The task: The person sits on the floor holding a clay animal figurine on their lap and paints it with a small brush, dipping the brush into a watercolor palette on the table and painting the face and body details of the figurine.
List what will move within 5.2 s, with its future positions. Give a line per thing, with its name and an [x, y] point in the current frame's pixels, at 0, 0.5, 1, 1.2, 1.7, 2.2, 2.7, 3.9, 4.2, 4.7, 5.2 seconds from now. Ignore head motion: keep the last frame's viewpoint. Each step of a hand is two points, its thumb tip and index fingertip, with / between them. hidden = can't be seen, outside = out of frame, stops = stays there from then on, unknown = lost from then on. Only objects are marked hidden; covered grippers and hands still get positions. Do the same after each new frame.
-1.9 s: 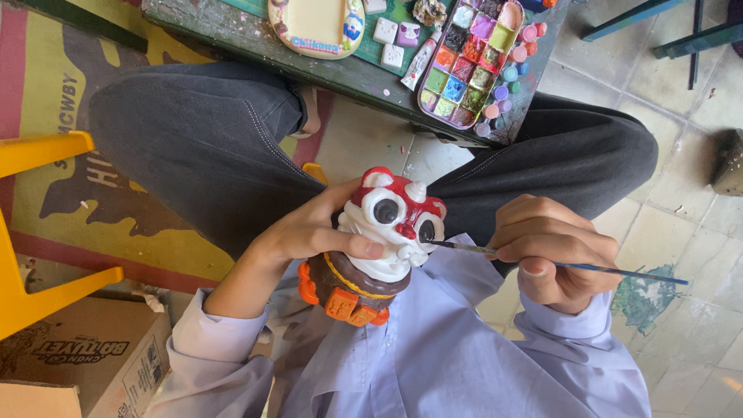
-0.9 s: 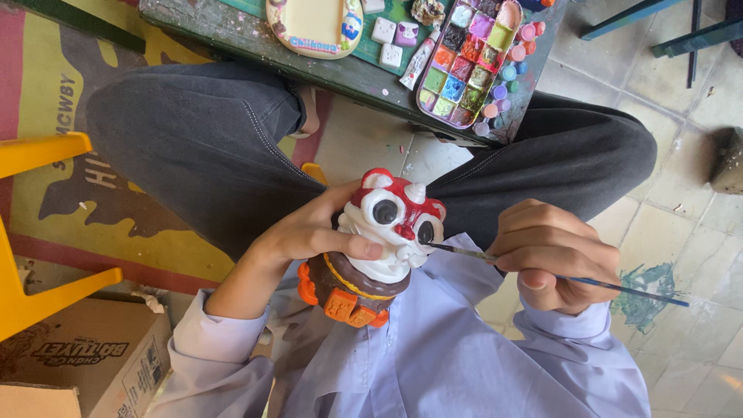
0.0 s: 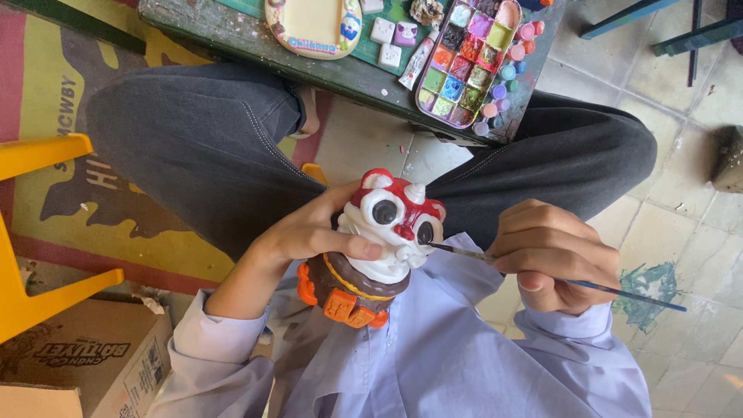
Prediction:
red and white lion figurine: [371, 248] [369, 256] [369, 257] stops
thin blue paintbrush: [556, 276] [560, 288] [550, 285] [550, 286] [549, 288] [550, 289] [552, 291] [557, 290] [557, 290] [555, 294] [555, 295]
left hand: [367, 251]/[402, 196] [362, 248]/[403, 212] [359, 248]/[404, 221] [358, 248]/[401, 216] [362, 250]/[400, 217] [365, 252]/[402, 220] [363, 252]/[399, 221] [361, 253]/[400, 217] [361, 253]/[402, 219] stops
right hand: [528, 285]/[505, 256] [540, 299]/[510, 264] [518, 295]/[494, 263] [518, 295]/[495, 265] [517, 299]/[493, 265] [520, 301]/[494, 268] [520, 303]/[496, 271] [529, 302]/[498, 271] [530, 303]/[499, 273] [530, 306]/[498, 278] [529, 307]/[497, 279]

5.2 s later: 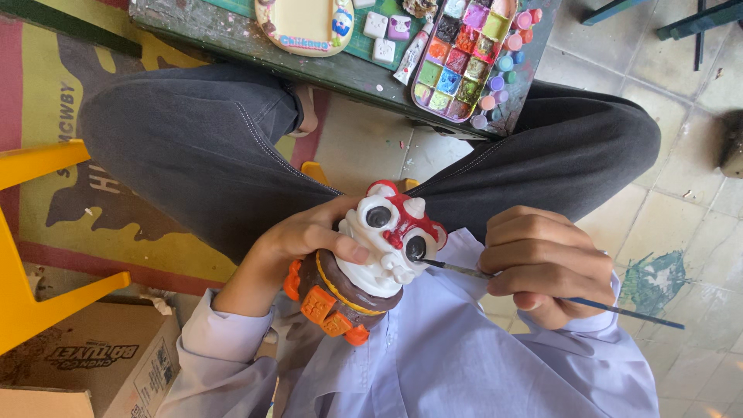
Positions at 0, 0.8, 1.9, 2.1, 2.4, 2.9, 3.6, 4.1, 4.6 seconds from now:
thin blue paintbrush: [551, 294] [553, 318] [551, 324] [560, 315] [555, 312] [555, 313] [557, 311] [554, 323] [552, 337]
left hand: [356, 255]/[397, 222] [354, 276]/[397, 220] stops
right hand: [525, 307]/[493, 278] [535, 333]/[498, 298] [514, 337]/[487, 291] [523, 327]/[497, 293] [514, 323]/[490, 292] [517, 329]/[490, 292] [511, 324]/[491, 290] [509, 339]/[488, 294] [507, 350]/[488, 306]

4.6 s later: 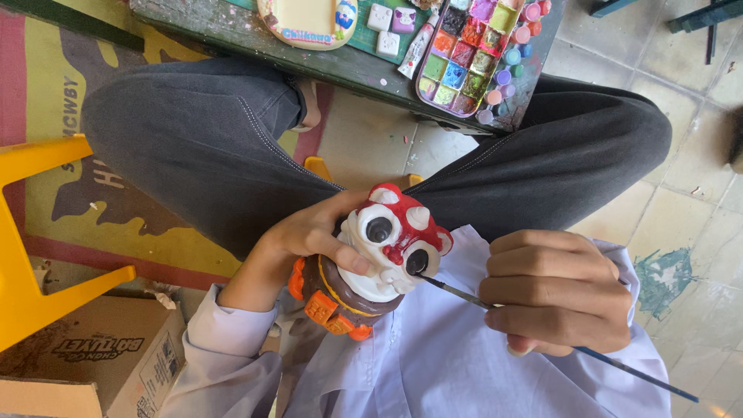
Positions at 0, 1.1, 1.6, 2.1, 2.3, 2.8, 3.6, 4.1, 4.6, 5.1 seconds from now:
thin blue paintbrush: [558, 338] [564, 309] [559, 324] [569, 326] [559, 325] [589, 322] [564, 338] [571, 332] [570, 331] [577, 333]
left hand: [359, 270]/[401, 209] [355, 264]/[397, 211] [355, 261]/[395, 209] [358, 265]/[399, 213] [359, 265]/[401, 210] [372, 273]/[412, 207] [386, 278]/[400, 189] [384, 280]/[398, 191] [383, 283]/[398, 192] [389, 283]/[404, 191]
right hand: [512, 351]/[493, 306] [526, 319]/[502, 279] [510, 343]/[492, 290] [516, 330]/[498, 284] [508, 337]/[497, 286] [557, 336]/[523, 288] [508, 346]/[502, 296] [511, 326]/[506, 286] [521, 338]/[507, 291] [526, 342]/[510, 294]

